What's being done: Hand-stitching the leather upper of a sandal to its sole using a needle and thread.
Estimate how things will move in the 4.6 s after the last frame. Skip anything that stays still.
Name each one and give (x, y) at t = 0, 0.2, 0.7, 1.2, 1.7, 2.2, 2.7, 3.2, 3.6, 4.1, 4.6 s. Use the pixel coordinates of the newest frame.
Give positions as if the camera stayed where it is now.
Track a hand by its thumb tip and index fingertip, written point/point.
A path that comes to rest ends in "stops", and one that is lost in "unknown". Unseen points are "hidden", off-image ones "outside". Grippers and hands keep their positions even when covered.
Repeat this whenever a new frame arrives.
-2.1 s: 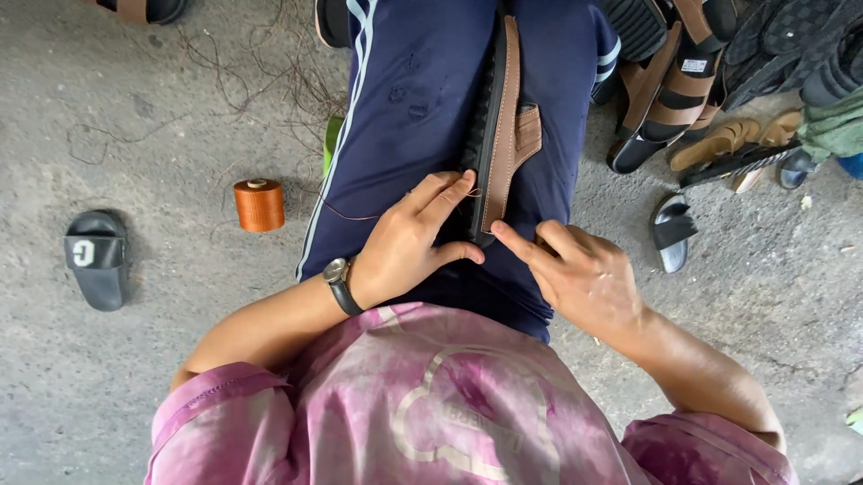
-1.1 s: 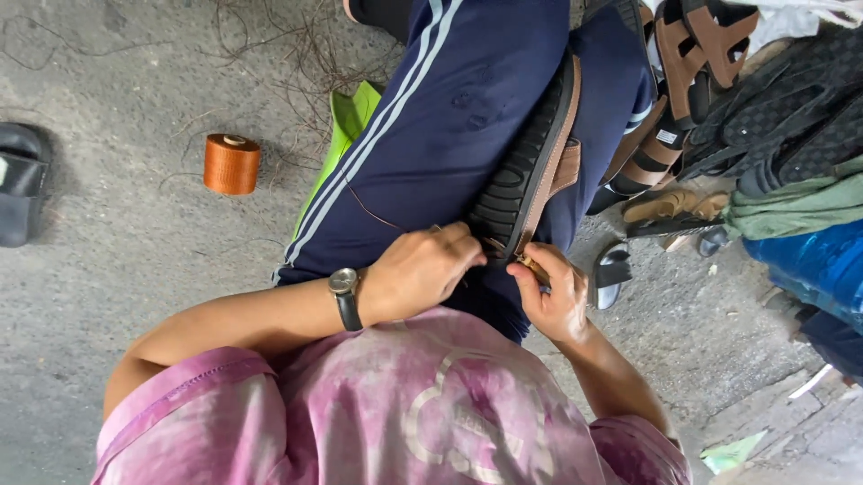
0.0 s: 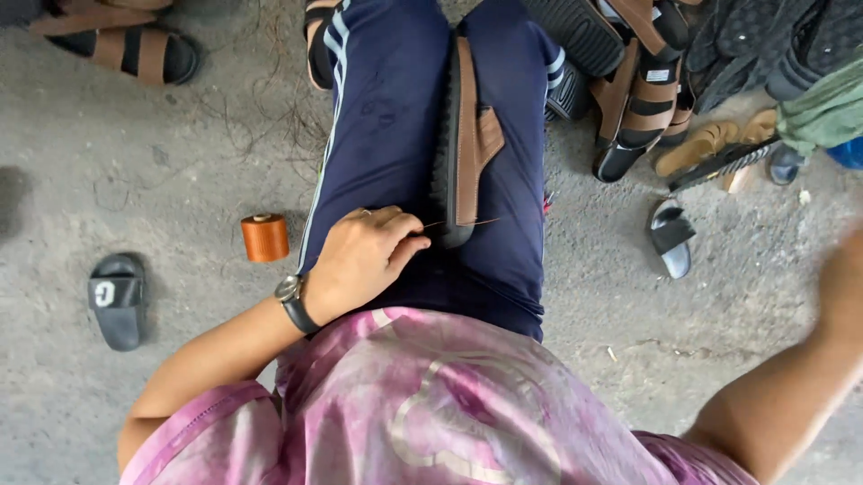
brown leather sandal with black sole: (464, 137) (465, 139) (463, 131) (464, 126) (466, 130) (454, 129) (464, 134) (469, 139) (478, 145) (462, 184) (458, 176)
stitching awl with wooden handle: hidden hidden hidden (471, 222) hidden hidden hidden (514, 272) (506, 276) (497, 280) (506, 283)
length of orange thread: (438, 224) (482, 224) (336, 245) (328, 241) (328, 241) (398, 233) (481, 223) (364, 237) (473, 261) (348, 251) (430, 224)
left hand: (427, 241)/(417, 231) (449, 255)/(442, 189) (457, 245)/(445, 174) (457, 243)/(444, 179) (456, 244)/(445, 185) (429, 255)/(436, 256) (462, 241)/(457, 227) (470, 259)/(463, 265) (482, 283)/(476, 205) (462, 305)/(454, 211) (440, 142)/(449, 179)
right hand: (845, 236)/(847, 229) (551, 281)/(540, 257) (506, 228)/(473, 210) (464, 235)/(466, 209) (502, 233)/(480, 217) (465, 245)/(466, 221) (529, 246)/(490, 230) (492, 278)/(488, 272) (705, 391)/(753, 366) (473, 306)/(473, 244) (478, 280)/(469, 279)

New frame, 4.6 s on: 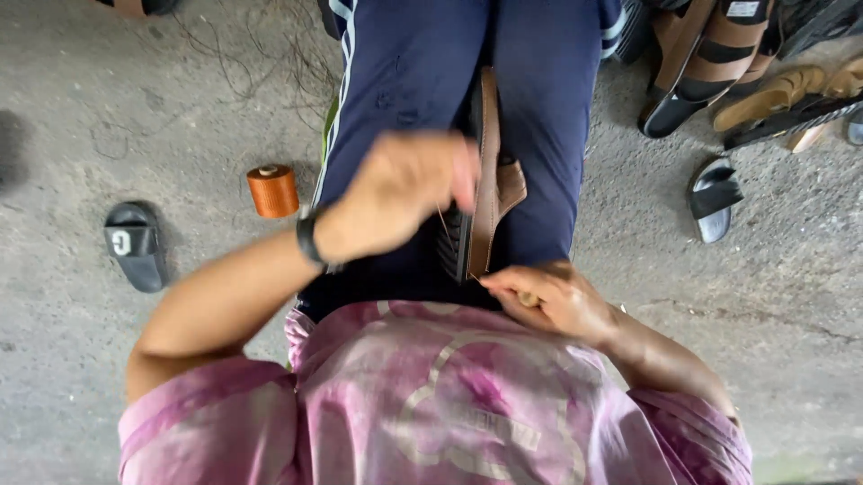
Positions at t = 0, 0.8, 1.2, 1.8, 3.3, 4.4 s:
length of orange thread: (446, 229) (361, 205) (361, 205) hidden (496, 271) (368, 204)
left hand: (461, 169)/(470, 207) (469, 281)/(463, 215) (462, 287)/(462, 228) (456, 280)/(455, 258) (463, 293)/(437, 265) (474, 279)/(472, 215)
right hand: (497, 292)/(486, 290) (521, 276)/(489, 256) (472, 270)/(470, 253) (508, 287)/(483, 265) (673, 276)/(649, 252) (527, 275)/(494, 253)

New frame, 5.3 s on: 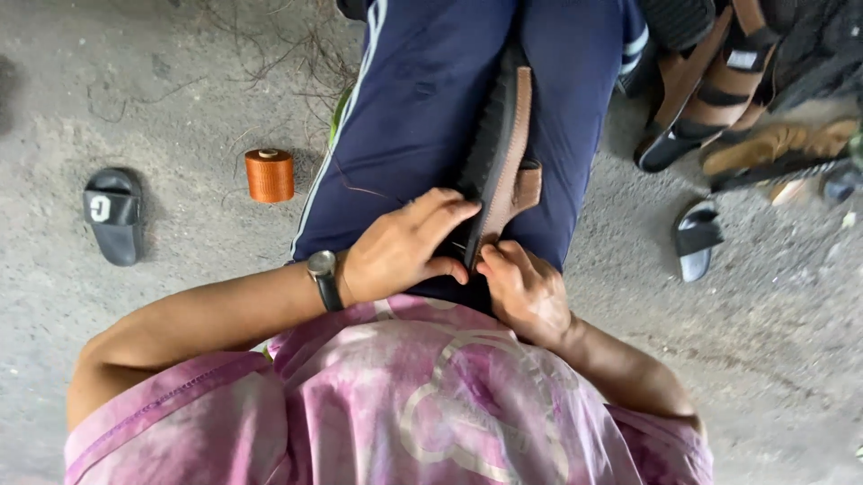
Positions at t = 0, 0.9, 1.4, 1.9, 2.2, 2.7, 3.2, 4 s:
stitching awl with wooden handle: hidden (504, 277) (555, 291) (533, 270) hidden hidden hidden (600, 268)
length of orange thread: (371, 191) (376, 242) (504, 263) (483, 167) (395, 156) (395, 156) (348, 232) (496, 264)
left hand: (472, 280)/(468, 213) (482, 291)/(476, 293) (465, 277)/(437, 253) (498, 72)/(478, 144) (473, 224)/(477, 159) (477, 265)/(469, 206) (466, 256)/(463, 233) (471, 270)/(441, 243)
right hand: (482, 266)/(485, 243) (524, 292)/(510, 282) (586, 306)/(575, 261) (507, 256)/(494, 249) (528, 262)/(497, 239) (492, 256)/(482, 238) (532, 266)/(503, 239) (617, 294)/(616, 253)

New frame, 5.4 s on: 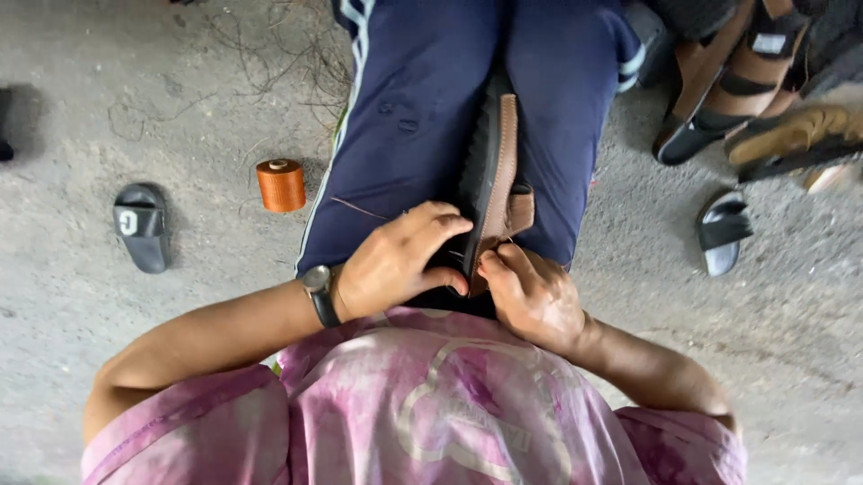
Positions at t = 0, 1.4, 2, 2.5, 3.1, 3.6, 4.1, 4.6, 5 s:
stitching awl with wooden handle: hidden hidden (498, 279) (683, 242) (549, 316) (530, 295) (512, 276) (495, 258) (496, 256)
length of orange thread: (360, 210) (520, 234) (357, 257) (470, 283) (490, 256) (375, 172) (375, 172) (330, 183) (306, 248)
left hand: (471, 284)/(464, 227) (458, 301)/(447, 300) (463, 296)/(451, 302) (451, 278)/(420, 253) (478, 200)/(484, 239) (459, 237)/(464, 169) (468, 274)/(472, 207) (462, 276)/(435, 249) (469, 266)/(462, 228)
right hand: (492, 272)/(480, 251) (690, 261)/(702, 248) (522, 286)/(506, 281) (685, 275)/(677, 258) (517, 294)/(499, 281) (529, 270)/(497, 245) (531, 263)/(496, 239) (491, 265)/(496, 244) (508, 267)/(492, 244)

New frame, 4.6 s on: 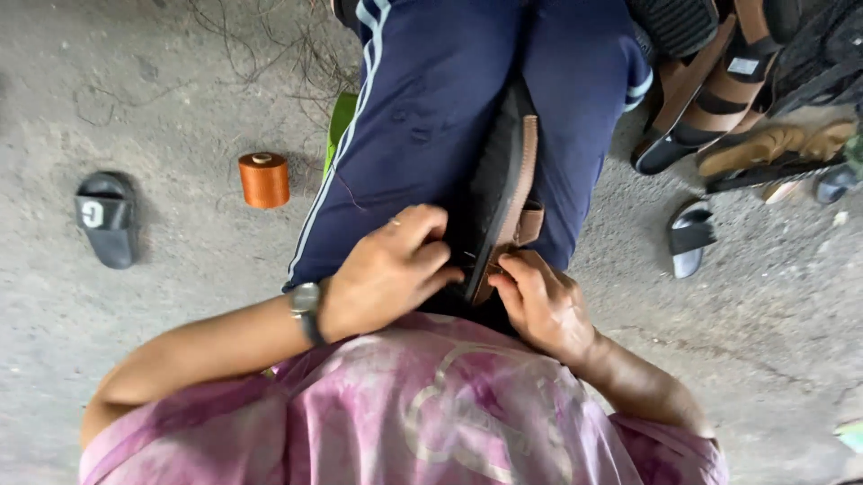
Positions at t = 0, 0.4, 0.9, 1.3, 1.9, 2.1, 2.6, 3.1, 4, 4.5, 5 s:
stitching awl with wooden handle: (498, 268) (499, 266) (501, 264) (512, 269) (530, 276) (536, 279) hidden hidden (505, 256) hidden hidden
length of orange thread: (353, 199) (318, 261) (454, 257) (528, 261) (526, 273) (488, 278) (488, 184) (391, 198) (515, 230) (547, 240) (527, 261)
left hand: (468, 287)/(442, 260) (472, 276)/(468, 238) (456, 255)/(460, 245) (488, 277)/(504, 247) (477, 304)/(475, 284) (478, 304)/(445, 250) (516, 92)/(489, 150) (497, 292)/(489, 213) (465, 277)/(451, 275) (504, 269)/(514, 261) (496, 298)/(484, 257)
right hand: (493, 275)/(499, 254) (511, 277)/(497, 255) (493, 272)/(502, 249) (557, 271)/(588, 237) (780, 287)/(775, 258) (533, 310)/(553, 250) (518, 280)/(503, 265) (541, 269)/(514, 250) (498, 269)/(504, 243) (561, 287)/(546, 263) unknown

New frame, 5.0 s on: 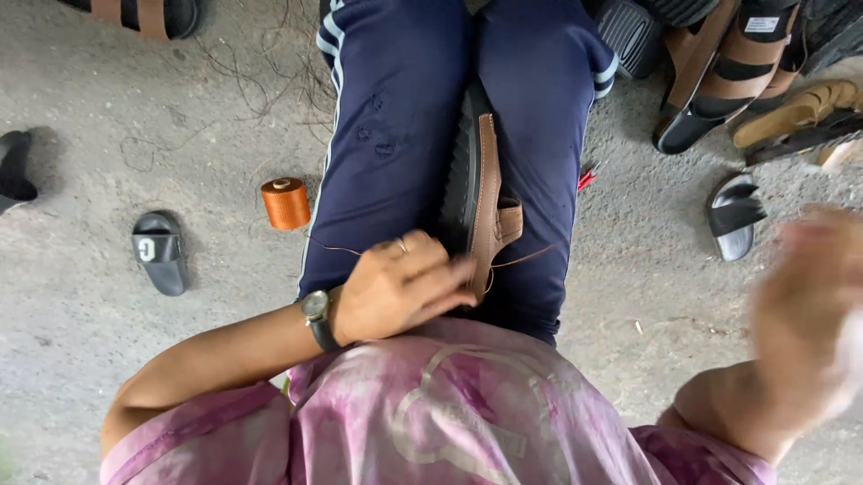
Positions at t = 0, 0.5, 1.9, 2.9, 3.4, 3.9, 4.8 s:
brown leather sandal with black sole: (480, 199) (481, 202) (476, 200) (476, 218) (476, 221) (474, 219) (477, 213)
stitching awl with wooden handle: hidden hidden hidden (503, 277) (512, 278) (502, 292) (483, 262)
length of orange thread: (507, 264) (453, 220) (333, 222) (368, 252) (496, 266) (425, 198) (338, 232)
left hand: (474, 304)/(458, 265) (476, 153)/(482, 203) (456, 275)/(446, 221) (466, 299)/(468, 291) (457, 286)/(442, 289) (415, 110)/(396, 156) (454, 281)/(430, 274)

